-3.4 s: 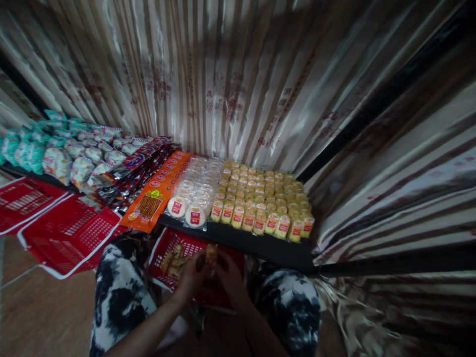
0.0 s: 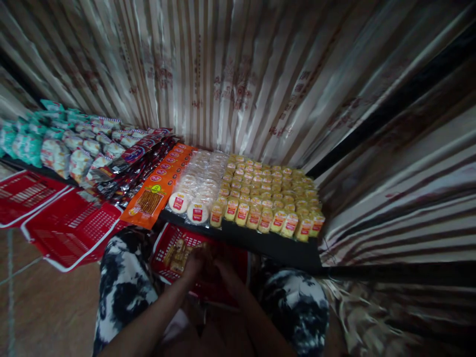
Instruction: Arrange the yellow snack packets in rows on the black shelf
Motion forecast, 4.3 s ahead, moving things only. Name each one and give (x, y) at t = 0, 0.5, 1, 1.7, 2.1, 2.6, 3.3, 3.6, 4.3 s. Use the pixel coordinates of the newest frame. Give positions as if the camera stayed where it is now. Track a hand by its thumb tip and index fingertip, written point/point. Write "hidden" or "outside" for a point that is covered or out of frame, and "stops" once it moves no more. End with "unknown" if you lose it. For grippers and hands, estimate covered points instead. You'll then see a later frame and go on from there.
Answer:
yellow snack packet: (207, 257) (210, 261) (230, 241) (230, 218) stops
left hand: (203, 255)/(206, 250) (208, 257)/(209, 246) (224, 241)/(223, 227) (221, 240)/(230, 230) (220, 239)/(229, 228) (215, 233)/(222, 218) (205, 250)/(211, 251) (192, 275)/(194, 273) (187, 261)/(187, 258)
right hand: (214, 261)/(207, 261) (219, 262)/(213, 260) (232, 254)/(230, 246) (232, 227)/(236, 225) (233, 227)/(234, 226) (236, 228)/(234, 219) (228, 247)/(223, 243) unknown

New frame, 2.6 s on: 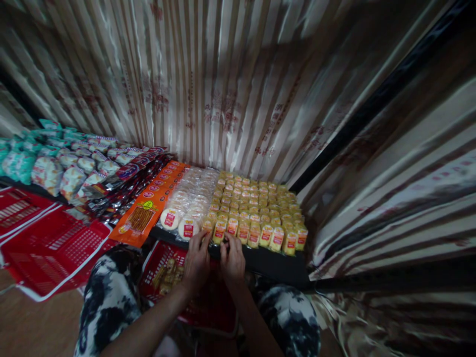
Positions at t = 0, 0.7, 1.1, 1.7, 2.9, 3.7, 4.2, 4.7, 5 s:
yellow snack packet: hidden hidden hidden hidden (200, 276) (206, 271) (215, 269) (220, 265) (228, 252)
left hand: (204, 248)/(211, 233) (194, 267)/(201, 269) (181, 297)/(183, 295) (177, 281)/(176, 279) (188, 285)/(195, 274) (198, 277)/(199, 268) (207, 277)/(204, 260) (211, 269)/(220, 251) (222, 252)/(226, 236)
right hand: (225, 243)/(223, 234) (217, 263)/(213, 259) unknown

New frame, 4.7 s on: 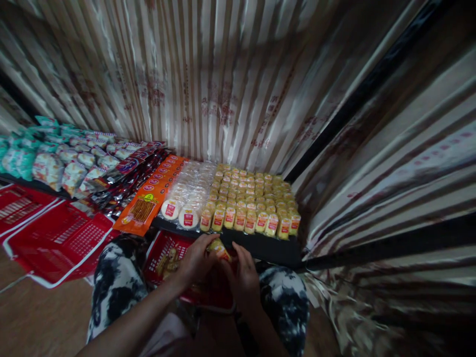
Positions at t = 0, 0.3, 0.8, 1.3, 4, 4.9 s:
yellow snack packet: (219, 250) (228, 239) (232, 226) (232, 225) stops
left hand: (212, 252)/(219, 236) (221, 237)/(225, 223) (223, 237)/(226, 219) (224, 244)/(231, 228) (183, 268)/(184, 266) (210, 258)/(210, 258)
right hand: (226, 260)/(232, 245) (226, 248)/(230, 236) (234, 232)/(235, 228) (232, 232)/(235, 230) (198, 262)/(197, 268) (220, 249)/(218, 245)

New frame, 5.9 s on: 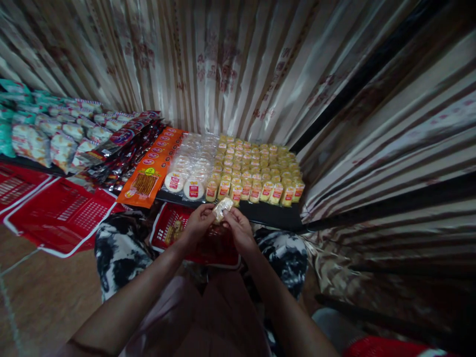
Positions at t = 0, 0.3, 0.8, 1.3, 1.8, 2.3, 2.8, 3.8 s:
yellow snack packet: (222, 209) (220, 209) (217, 204) (214, 212) (211, 210) (209, 211) (216, 214) (242, 211)
left hand: (219, 215)/(217, 209) (217, 217)/(213, 209) (214, 209)/(213, 205) (206, 215)/(205, 201) (204, 213)/(202, 203) (200, 215)/(199, 202) (210, 209)/(206, 204) (237, 217)/(240, 209)
right hand: (223, 212)/(221, 210) (221, 211)/(220, 209) (230, 201)/(222, 204) (225, 206)/(220, 207) (223, 213)/(220, 206) (217, 214)/(218, 207) (225, 216)/(226, 206) (252, 210)/(254, 205)

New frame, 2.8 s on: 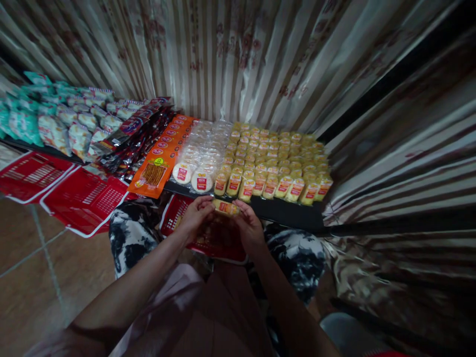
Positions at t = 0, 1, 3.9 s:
yellow snack packet: (225, 207) (260, 205) (261, 195)
left hand: (217, 205)/(213, 198) (247, 213)/(251, 205) unknown
right hand: (233, 213)/(236, 202) (264, 208)/(268, 202) (205, 238)/(199, 235)

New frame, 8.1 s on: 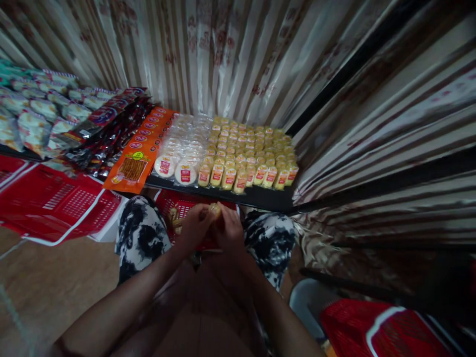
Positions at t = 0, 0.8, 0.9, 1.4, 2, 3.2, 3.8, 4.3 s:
yellow snack packet: (213, 211) (254, 201) (258, 197) (258, 204) (248, 200) (260, 186) (253, 182) (253, 182)
left hand: (212, 212)/(213, 213) (248, 206)/(246, 195) (248, 204)/(247, 200) (247, 205)/(248, 196) (243, 201)/(238, 190) (243, 201)/(250, 191) (242, 200)/(248, 189) (238, 202)/(247, 194)
right hand: (213, 222)/(216, 204) (258, 202)/(256, 199) (261, 201)/(260, 196) (279, 205)/(263, 196) (260, 205)/(261, 193) (263, 186)/(267, 181) (258, 186)/(260, 182) (257, 190)/(255, 189)

